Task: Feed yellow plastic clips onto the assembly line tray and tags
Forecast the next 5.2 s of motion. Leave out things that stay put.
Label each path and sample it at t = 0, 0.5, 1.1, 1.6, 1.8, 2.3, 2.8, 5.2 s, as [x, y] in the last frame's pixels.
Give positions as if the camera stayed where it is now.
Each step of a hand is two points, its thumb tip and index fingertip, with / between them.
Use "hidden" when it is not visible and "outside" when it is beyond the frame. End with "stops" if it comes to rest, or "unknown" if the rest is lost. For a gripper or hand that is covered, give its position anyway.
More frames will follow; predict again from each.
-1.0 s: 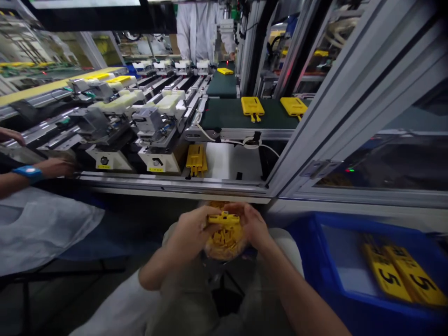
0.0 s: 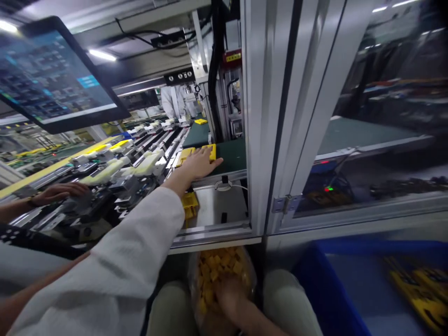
yellow number 5 tag: [209, 152] [212, 180] outside outside outside outside outside [178, 208]
left hand: [222, 162]/[212, 153] [211, 190]/[219, 181] [220, 323]/[209, 298] [211, 329]/[203, 316] [207, 314]/[201, 308] [217, 310]/[219, 301] [218, 324]/[219, 313] [206, 175]/[197, 163]
right hand: [215, 290]/[211, 289] [228, 270]/[226, 267] outside outside [221, 324]/[219, 322] [225, 313]/[228, 305] [224, 318]/[221, 313] [220, 279]/[213, 272]

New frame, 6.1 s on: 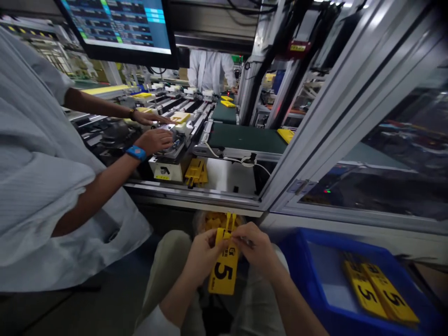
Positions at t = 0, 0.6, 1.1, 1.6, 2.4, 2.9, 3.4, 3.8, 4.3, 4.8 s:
yellow number 5 tag: [225, 263] [224, 239] [228, 185] [201, 167] [201, 167] [201, 167] [201, 167] [201, 167] [201, 167] hidden
yellow number 5 tag: hidden [284, 136] [284, 136] [284, 136] [265, 174] [221, 259] [217, 262] [226, 235] [227, 202] [209, 168]
left hand: [231, 241]/[230, 236] [221, 230]/[222, 234] [223, 186]/[229, 182] [249, 163]/[245, 165] [246, 184]/[242, 179] [225, 239]/[223, 231] [225, 243]/[227, 236] [224, 232]/[223, 229] [217, 209]/[221, 203] [201, 175]/[205, 176]
right hand: [234, 238]/[230, 237] [226, 237]/[223, 233] [229, 221]/[225, 220] [224, 231]/[217, 228] [233, 220]/[235, 222] [234, 234]/[229, 229] [228, 241]/[226, 241] [229, 232]/[224, 230] [247, 209]/[233, 212] [225, 227]/[221, 225]

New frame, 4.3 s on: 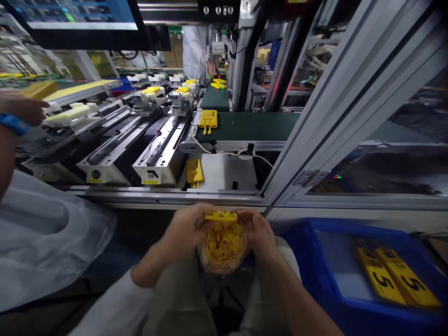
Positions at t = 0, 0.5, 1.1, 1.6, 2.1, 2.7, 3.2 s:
yellow number 5 tag: [221, 217] [201, 168] [187, 171] stops
yellow number 5 tag: [208, 119] [208, 119] [208, 119] [231, 145] [239, 261] [229, 244] [234, 228]
left hand: [212, 220]/[217, 211] [195, 176]/[199, 176] [227, 147]/[219, 146] [231, 155]/[240, 148] [248, 248]/[243, 231] [226, 239]/[228, 234] [228, 231]/[233, 223]
right hand: [248, 214]/[233, 217] [227, 228]/[223, 226] [218, 227]/[215, 229] [236, 222]/[233, 221] [258, 245]/[252, 244] [232, 239]/[228, 233] [242, 223]/[234, 216]

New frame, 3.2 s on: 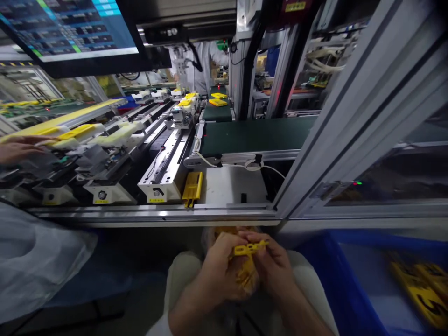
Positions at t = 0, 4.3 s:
left hand: [244, 256]/[248, 246] [229, 184]/[228, 197]
right hand: [258, 246]/[248, 236] [237, 249]/[230, 245]

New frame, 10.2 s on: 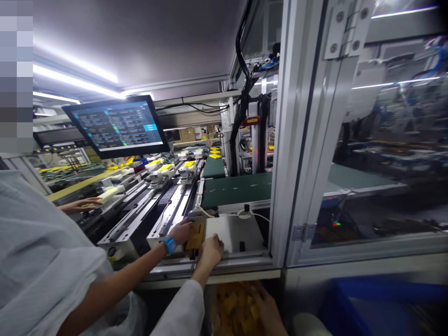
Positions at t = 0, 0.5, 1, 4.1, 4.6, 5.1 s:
yellow number 5 tag: hidden hidden hidden hidden [265, 177] [249, 181]
left hand: [220, 242]/[218, 242] [219, 242]/[218, 243] [220, 242]/[218, 242] [221, 242]/[219, 244] [248, 221]/[245, 224] [262, 200]/[254, 188]
right hand: [251, 288]/[248, 285] [248, 301]/[249, 289] unknown

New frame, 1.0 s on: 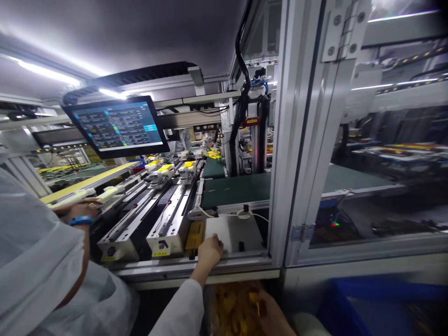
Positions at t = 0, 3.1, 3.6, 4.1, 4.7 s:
yellow number 5 tag: hidden hidden [264, 177] [248, 181] outside
left hand: [219, 242]/[217, 242] [221, 242]/[219, 244] [247, 221]/[244, 224] [262, 200]/[253, 188] [240, 306]/[239, 297]

